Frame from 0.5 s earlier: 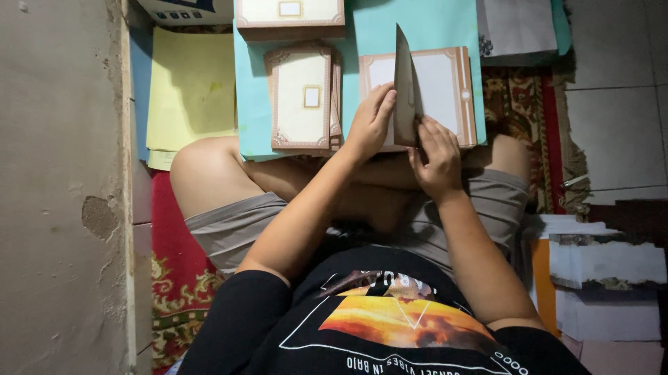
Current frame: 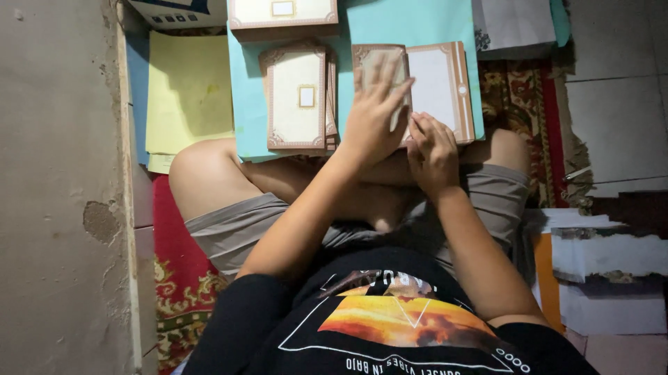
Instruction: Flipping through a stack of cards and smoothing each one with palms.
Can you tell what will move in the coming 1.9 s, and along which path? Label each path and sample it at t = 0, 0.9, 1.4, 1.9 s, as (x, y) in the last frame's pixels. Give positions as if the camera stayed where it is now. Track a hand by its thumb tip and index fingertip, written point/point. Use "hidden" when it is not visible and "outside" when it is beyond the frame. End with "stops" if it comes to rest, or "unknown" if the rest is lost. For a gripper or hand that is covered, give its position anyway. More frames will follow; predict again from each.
left hand: (406, 106)/(413, 76) (403, 89)/(387, 58) stops
right hand: (410, 138)/(410, 122) (415, 125)/(404, 93) (398, 91)/(396, 52) (414, 124)/(401, 90)

